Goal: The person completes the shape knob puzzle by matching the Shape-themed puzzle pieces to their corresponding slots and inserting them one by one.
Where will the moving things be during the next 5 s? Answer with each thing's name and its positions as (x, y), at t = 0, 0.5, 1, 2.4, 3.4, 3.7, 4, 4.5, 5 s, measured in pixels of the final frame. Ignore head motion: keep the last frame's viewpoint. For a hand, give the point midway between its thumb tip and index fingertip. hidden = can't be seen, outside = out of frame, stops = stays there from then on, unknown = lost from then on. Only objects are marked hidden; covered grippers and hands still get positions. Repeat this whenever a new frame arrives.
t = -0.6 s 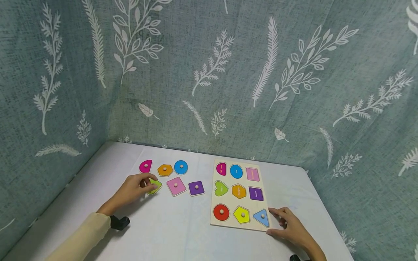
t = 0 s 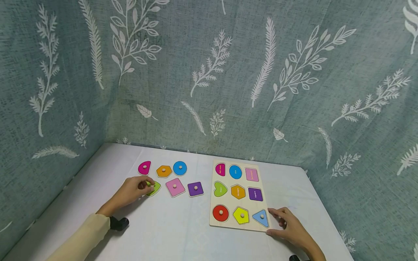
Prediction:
green heart puzzle piece: (153, 188) (153, 187) (154, 187) (172, 186) (193, 187) (197, 187) (204, 188) (210, 190) (212, 189)
left hand: (150, 186) (149, 186) (149, 186) (167, 185) (187, 186) (192, 186) (199, 187) (205, 188) (208, 187)

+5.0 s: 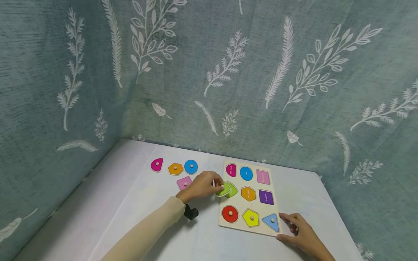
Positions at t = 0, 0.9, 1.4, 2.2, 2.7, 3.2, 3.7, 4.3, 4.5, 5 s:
green heart puzzle piece: (223, 189) (232, 191) stops
left hand: (218, 187) (227, 190) (225, 189) (218, 185) (195, 180) (180, 178) (171, 171) stops

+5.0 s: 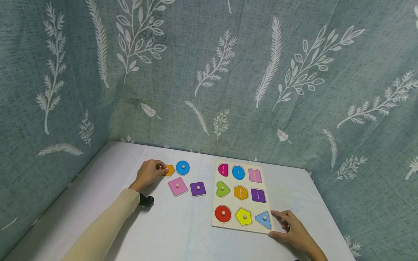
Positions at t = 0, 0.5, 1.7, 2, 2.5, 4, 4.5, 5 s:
orange hexagon puzzle piece: (168, 170) (168, 170) (179, 176) (186, 177) (198, 180) (232, 190) (240, 193) (241, 192)
left hand: (162, 169) (161, 168) (173, 175) (181, 177) (192, 179) (226, 190) (232, 192) (234, 191)

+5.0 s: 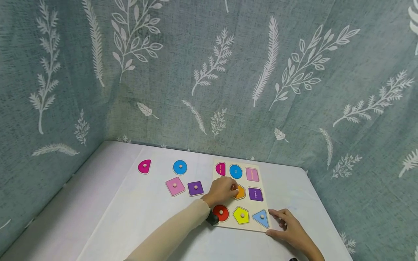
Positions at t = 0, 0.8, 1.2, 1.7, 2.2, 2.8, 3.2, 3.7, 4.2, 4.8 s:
purple rectangular puzzle piece: (195, 188) (195, 188) (195, 188) (195, 188) (195, 188) (197, 188) (197, 188) (197, 188) (198, 187) (206, 186)
left hand: (232, 191) (233, 190) (228, 187) (213, 183) (198, 183) (192, 186) (192, 187) (192, 187) (192, 186) (201, 185)

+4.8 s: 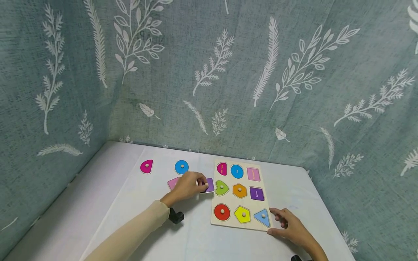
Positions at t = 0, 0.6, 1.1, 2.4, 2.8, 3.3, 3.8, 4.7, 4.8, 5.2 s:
purple rectangular puzzle piece: (207, 186) (218, 186) (228, 186) (252, 193) (255, 193) stops
left hand: (202, 185) (212, 186) (222, 186) (245, 192) (248, 192) (249, 193) (252, 191) (249, 190) (248, 190) (237, 188)

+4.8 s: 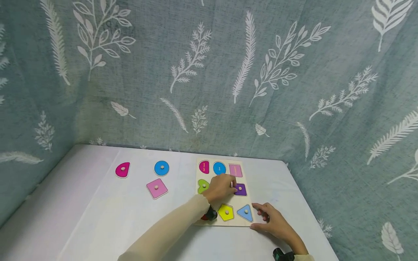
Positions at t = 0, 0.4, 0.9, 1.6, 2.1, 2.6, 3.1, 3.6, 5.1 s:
left hand: (231, 188) (219, 187) (191, 186) (152, 179) (127, 169) (118, 168) (118, 168) (119, 169) (124, 170)

